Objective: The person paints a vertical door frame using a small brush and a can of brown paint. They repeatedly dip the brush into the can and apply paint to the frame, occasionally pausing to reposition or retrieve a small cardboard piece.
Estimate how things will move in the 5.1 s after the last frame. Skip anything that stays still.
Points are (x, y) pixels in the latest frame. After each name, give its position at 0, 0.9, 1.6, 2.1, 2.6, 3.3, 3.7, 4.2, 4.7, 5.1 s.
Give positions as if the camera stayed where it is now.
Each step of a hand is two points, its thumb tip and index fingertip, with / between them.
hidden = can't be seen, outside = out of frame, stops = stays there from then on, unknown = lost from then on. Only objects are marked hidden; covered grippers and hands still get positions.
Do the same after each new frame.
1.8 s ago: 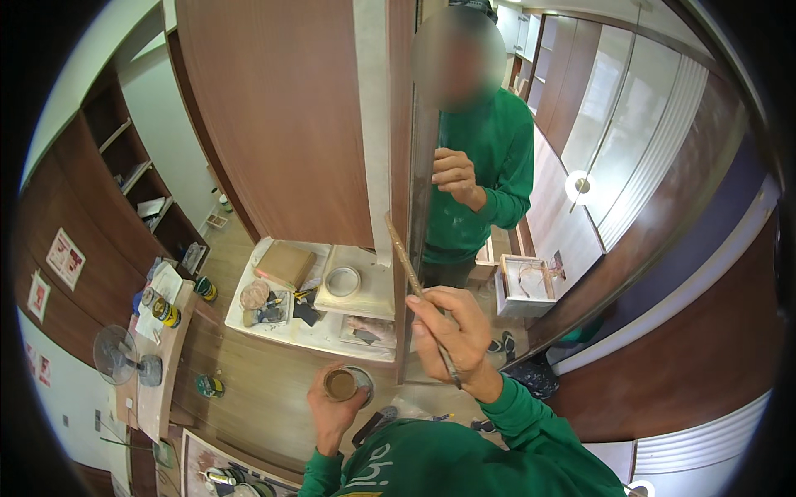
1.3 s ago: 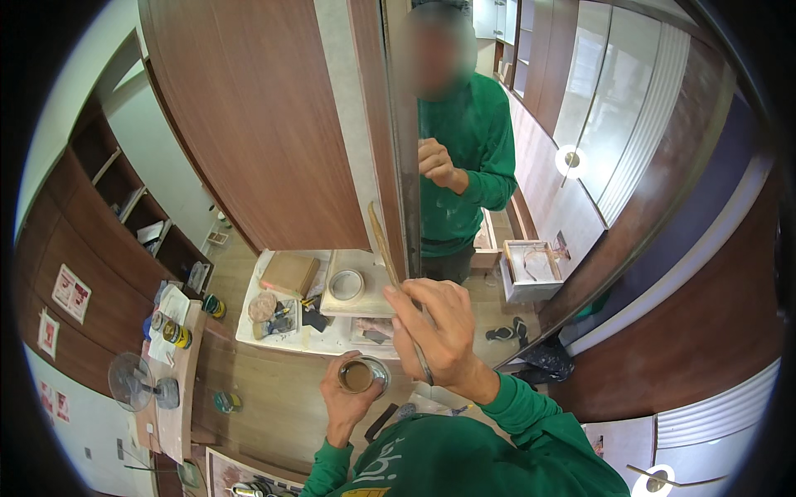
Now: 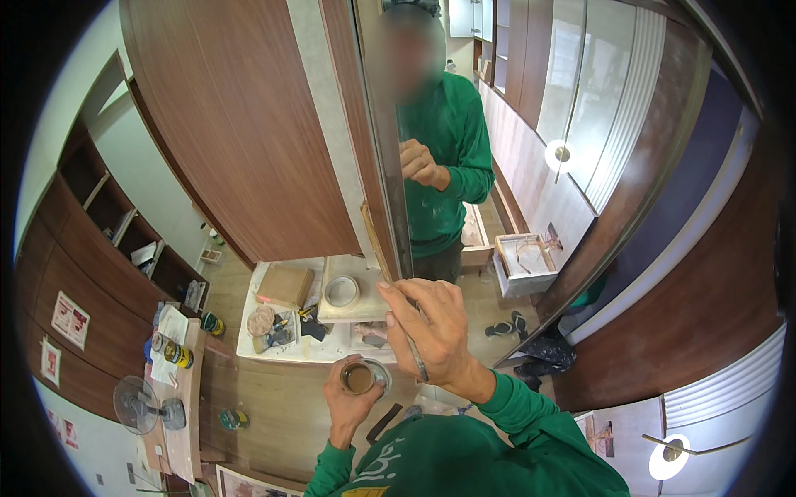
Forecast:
small wooden-handled paintbrush: (392, 288) (395, 293) (393, 286) (453, 359) (433, 366) (461, 362) (464, 367) (469, 371) (451, 364) (401, 321)
small can of brown paint: (361, 379) (365, 379) (366, 376) (379, 359) (399, 356) (387, 339) (389, 339) (389, 337) (360, 339) (352, 357)
left hand: (380, 383)/(358, 360) (385, 383)/(362, 360) (387, 381)/(364, 359) (397, 364)/(371, 331) (411, 358)/(389, 326) (400, 347)/(381, 319) (403, 346)/(383, 317) (403, 344)/(381, 314) (379, 340)/(356, 319) (372, 361)/(351, 341)
right hand: (392, 320)/(383, 284) (397, 327)/(390, 295) (399, 316)/(385, 286) (460, 369)/(444, 348) (422, 363)/(414, 353) (465, 370)/(459, 358) (469, 377)/(460, 364) (476, 386)/(463, 376) (462, 379)/(450, 365) (410, 346)/(395, 326)

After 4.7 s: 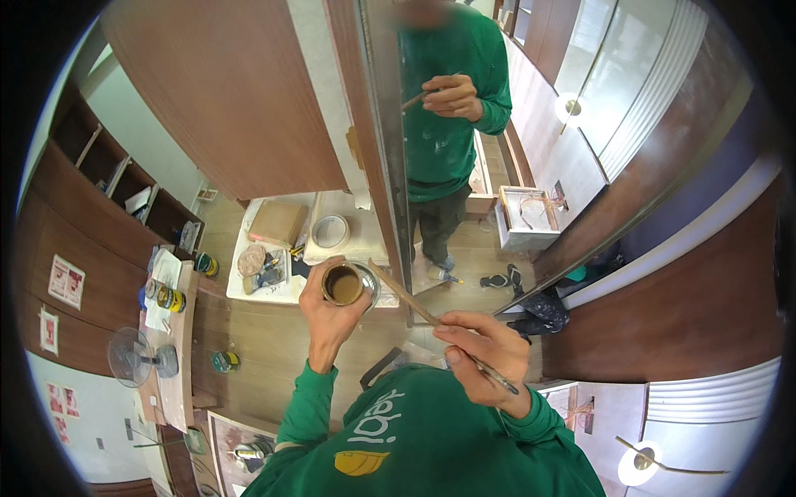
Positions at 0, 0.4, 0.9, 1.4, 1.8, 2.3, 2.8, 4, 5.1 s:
small wooden-handled paintbrush: (440, 326) (387, 271) (384, 263) (387, 265) (385, 257) (383, 257) (387, 259) (391, 271) (394, 270)
small can of brown paint: (345, 285) (336, 304) (336, 308) (335, 309) (337, 309) (338, 307) hidden (344, 303) (348, 302)
left hand: (365, 287)/(342, 262) (357, 309)/(336, 285) stops
right hand: (451, 344)/(439, 328) (396, 300)/(379, 278) (391, 292)/(375, 263) (387, 304)/(375, 269) (385, 293)/(374, 259) (387, 289)/(375, 258) (388, 299)/(378, 260) (394, 300)/(382, 272) (399, 301)/(385, 273)

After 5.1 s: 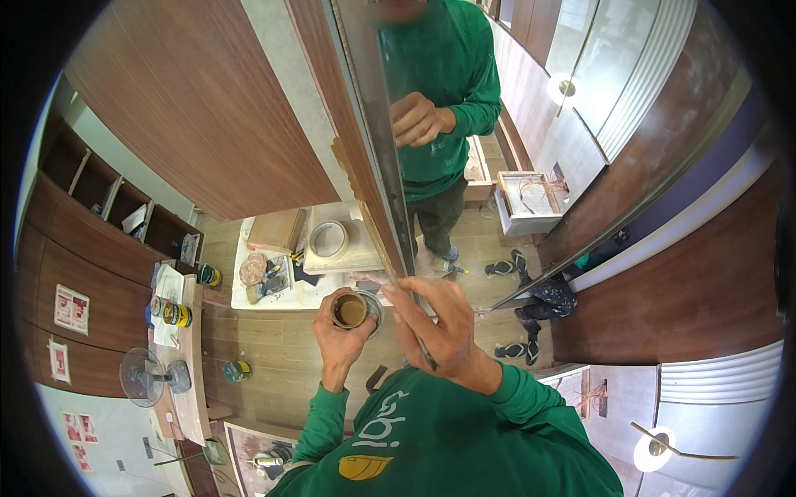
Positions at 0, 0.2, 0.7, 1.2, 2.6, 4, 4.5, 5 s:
small wooden-handled paintbrush: (396, 282) (392, 286) (387, 269) (388, 272) (402, 200) (462, 322) (479, 312) (461, 320)
small can of brown paint: (352, 311) (352, 311) (350, 309) (349, 310) (349, 317) (416, 307) (390, 285) (375, 285)
left hand: (371, 316)/(350, 294) (372, 314)/(351, 293) (369, 314)/(349, 293) (369, 314)/(348, 292) (367, 322)/(346, 303) (424, 309)/(407, 277) (408, 294)/(384, 268) (392, 295)/(370, 268)
right hand: (403, 312)/(386, 288) (401, 315)/(383, 291) (391, 317)/(377, 276) (399, 307)/(378, 285) (375, 190)/(405, 215) (447, 321)/(440, 311) (491, 320)/(478, 309) (472, 335)/(464, 319)

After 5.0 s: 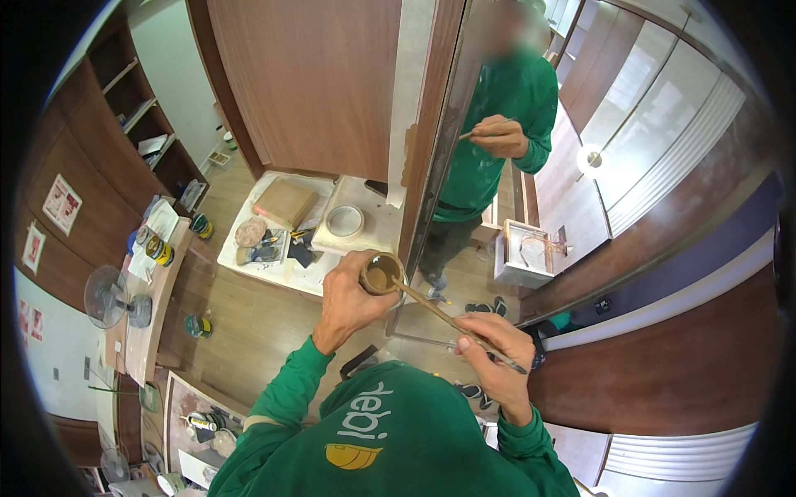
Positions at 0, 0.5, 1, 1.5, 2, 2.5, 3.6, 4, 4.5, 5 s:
small wooden-handled paintbrush: (456, 324) (437, 334) (424, 238) (407, 186) (449, 151) (512, 32) (402, 167) (411, 147) (408, 155) (397, 164)
small can of brown paint: (381, 275) (373, 272) (334, 279) (321, 294) (324, 294) (322, 295) (334, 301) (333, 295) (333, 294) (332, 288)
left hand: (393, 289)/(381, 257) (386, 285)/(372, 257) (354, 291)/(341, 272) (342, 305)/(330, 287) (342, 306)/(329, 288) (340, 305)/(328, 288) (353, 314)/(340, 294) (353, 308)/(341, 289) (352, 307)/(341, 289) (357, 301)/(345, 283)
right hand: (462, 341)/(460, 324) (441, 352)/(437, 333) (414, 291)/(417, 247) (388, 235)/(398, 180) (384, 233)/(393, 210) (419, 72)/(452, 50) (392, 222)/(398, 166) (398, 202)/(408, 143) (393, 215)/(404, 158) (380, 229)/(395, 166)

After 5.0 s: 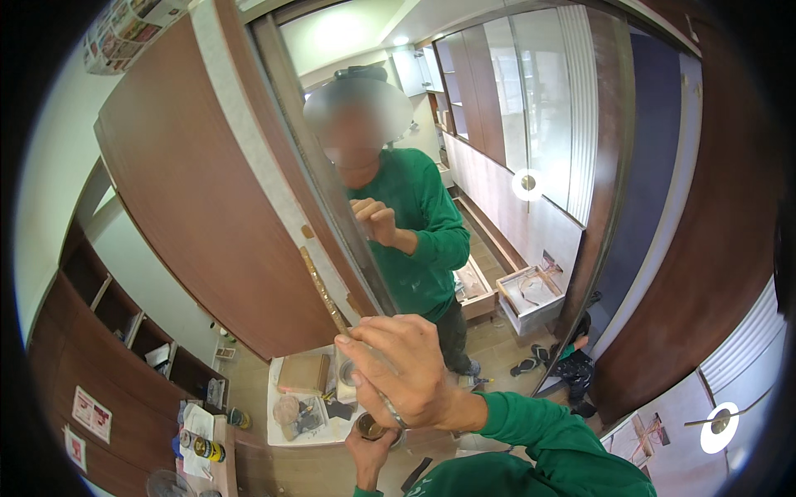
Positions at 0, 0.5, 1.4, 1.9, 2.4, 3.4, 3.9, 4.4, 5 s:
small wooden-handled paintbrush: (346, 333) (348, 334) (346, 321) (346, 314) (349, 315) (353, 317) (356, 319) (360, 321) (348, 320)
right hand: (362, 377)/(343, 338) (363, 376)/(344, 337) (359, 363)/(340, 323) (356, 350)/(340, 310) unknown

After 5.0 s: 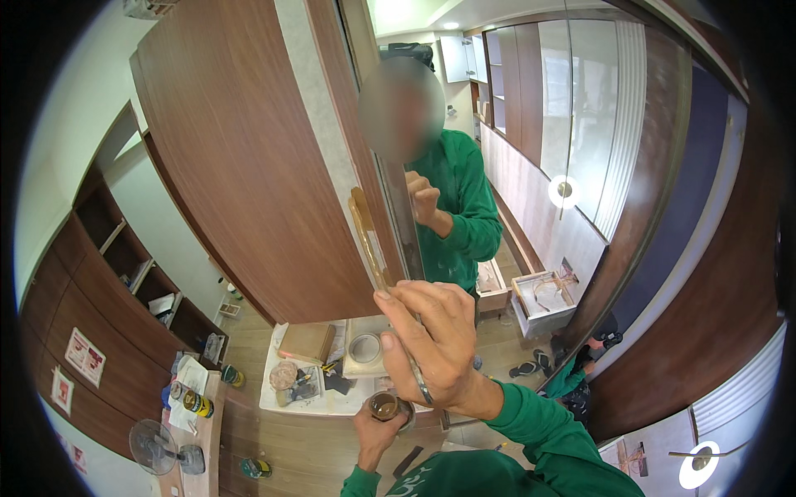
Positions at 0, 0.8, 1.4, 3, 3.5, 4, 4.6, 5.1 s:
small wooden-handled paintbrush: (386, 296) (393, 311) (396, 307) (403, 314) (404, 313) (406, 318) (408, 324) (398, 319)
right hand: (394, 340)/(387, 298) (399, 343)/(390, 308) (401, 345)/(397, 311) (411, 355)/(409, 324) (415, 360)/(412, 329) (418, 364)/(414, 334) (422, 372)/(418, 343) (405, 352)/(401, 316)

